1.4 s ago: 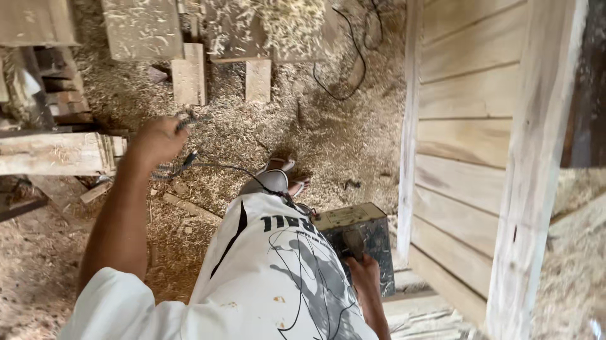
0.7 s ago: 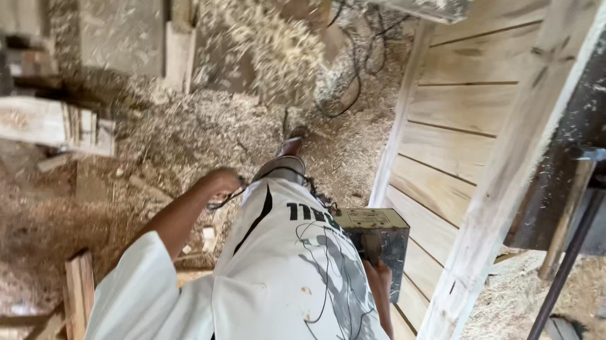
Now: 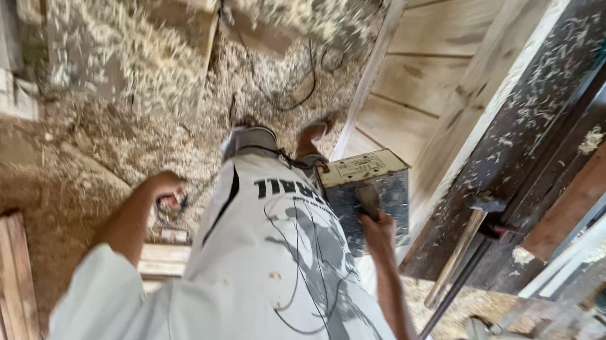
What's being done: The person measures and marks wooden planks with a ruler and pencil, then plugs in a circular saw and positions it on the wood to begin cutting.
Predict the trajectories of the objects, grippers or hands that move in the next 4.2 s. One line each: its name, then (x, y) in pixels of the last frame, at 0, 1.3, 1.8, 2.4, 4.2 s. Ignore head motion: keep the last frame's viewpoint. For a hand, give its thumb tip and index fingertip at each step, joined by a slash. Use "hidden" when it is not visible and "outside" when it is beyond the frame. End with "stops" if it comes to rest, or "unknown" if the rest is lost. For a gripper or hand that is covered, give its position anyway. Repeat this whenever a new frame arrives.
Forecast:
black and cream transformer box: (367, 198) outside outside outside hidden
braided power cord with plug: (180, 202) (455, 78) outside outside outside
left hand: (192, 183)/(186, 194) (447, 74)/(449, 74) outside outside (302, 160)/(290, 158)

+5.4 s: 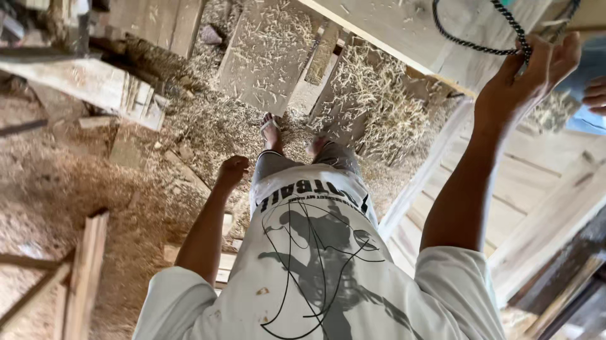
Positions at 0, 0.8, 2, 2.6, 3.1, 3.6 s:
braided power cord with plug: (492, 38) (485, 90) hidden outside outside outside
left hand: (254, 153)/(257, 152) (238, 142)/(241, 145) (327, 169)/(329, 168) (347, 178)/(344, 177) (383, 226)/(380, 227) (452, 176)/(444, 186)
right hand: (524, 50)/(523, 38) (517, 114)/(523, 96) (597, 89)/(602, 77) outside outside outside

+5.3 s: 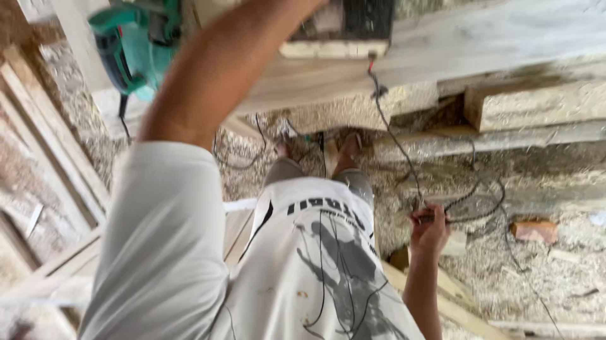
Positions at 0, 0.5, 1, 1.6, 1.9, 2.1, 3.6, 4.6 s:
braided power cord with plug: (445, 200) (436, 183) (386, 154) (345, 166) (331, 153) (319, 147) (322, 152) (305, 155)
black extension socket block: (318, 140) (318, 140) (318, 140) (318, 140) (318, 140) (318, 140) (318, 140) (331, 151)
right hand: (441, 205)/(431, 204) (417, 203)/(414, 207) (383, 172)/(384, 177) (355, 159)/(349, 156) (324, 138)/(314, 135) (307, 132)/(298, 130) (294, 157)/(298, 155) (303, 161)/(308, 159)

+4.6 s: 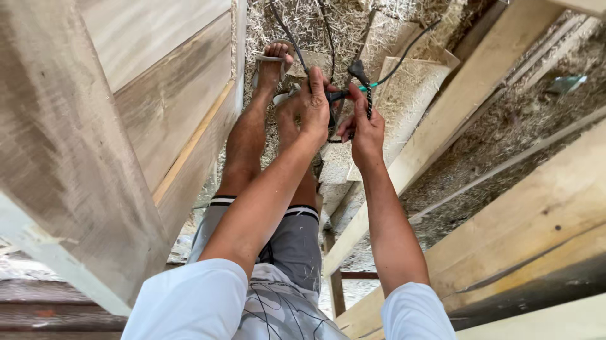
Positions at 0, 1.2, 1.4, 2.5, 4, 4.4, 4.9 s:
braided power cord with plug: (366, 102) (369, 151) (373, 143) (384, 150) (412, 220) (443, 301) (443, 301)
black extension socket block: (330, 104) (343, 78) (351, 78) (379, 102) (385, 125) stops
left hand: (313, 65)/(329, 78) (352, 32)/(364, 55) (362, 35)/(372, 56) (402, 67)/(398, 87) (306, 151)/(293, 135) (290, 176)/(283, 163) outside/(289, 3)
right hand: (362, 100)/(351, 89) (388, 103)/(378, 106) (391, 102)/(383, 106) (393, 123)/(387, 126) (396, 147)/(403, 140) (341, 205)/(336, 199) outside

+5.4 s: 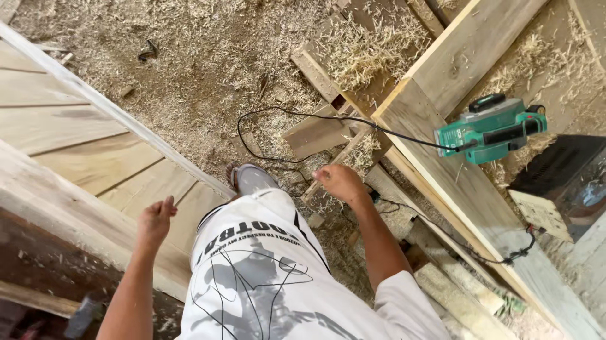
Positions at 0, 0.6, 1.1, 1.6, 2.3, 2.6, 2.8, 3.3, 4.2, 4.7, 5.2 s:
left hand: (174, 195)/(177, 208) (124, 56)/(136, 88) outside outside outside outside outside outside outside outside outside
right hand: (312, 174)/(322, 184) (223, 48)/(230, 47) outside outside outside outside outside outside outside outside outside

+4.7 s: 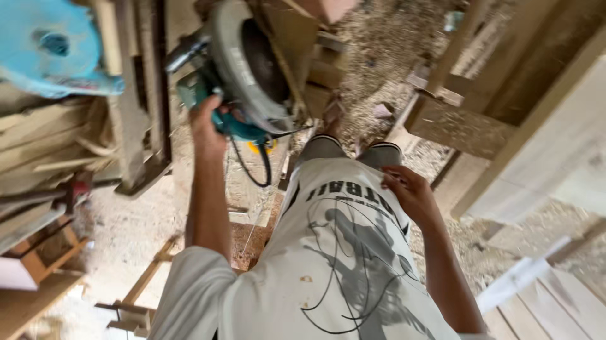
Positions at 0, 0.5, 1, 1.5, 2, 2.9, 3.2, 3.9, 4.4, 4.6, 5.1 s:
teal circular saw: (241, 80) (237, 107) (323, 72) (558, 108) outside outside outside outside outside stops
left hand: (218, 97)/(216, 95) (235, 141)/(229, 130) (343, 134)/(344, 104) outside outside outside outside outside (592, 133)/outside (572, 165)/(603, 178) (530, 82)/(565, 79)
right hand: (387, 177)/(384, 169) (332, 170)/(326, 161) (368, 183)/(382, 170) outside outside outside outside (556, 195)/(565, 198) (433, 167)/(455, 159) (435, 159)/(458, 157) (571, 165)/outside

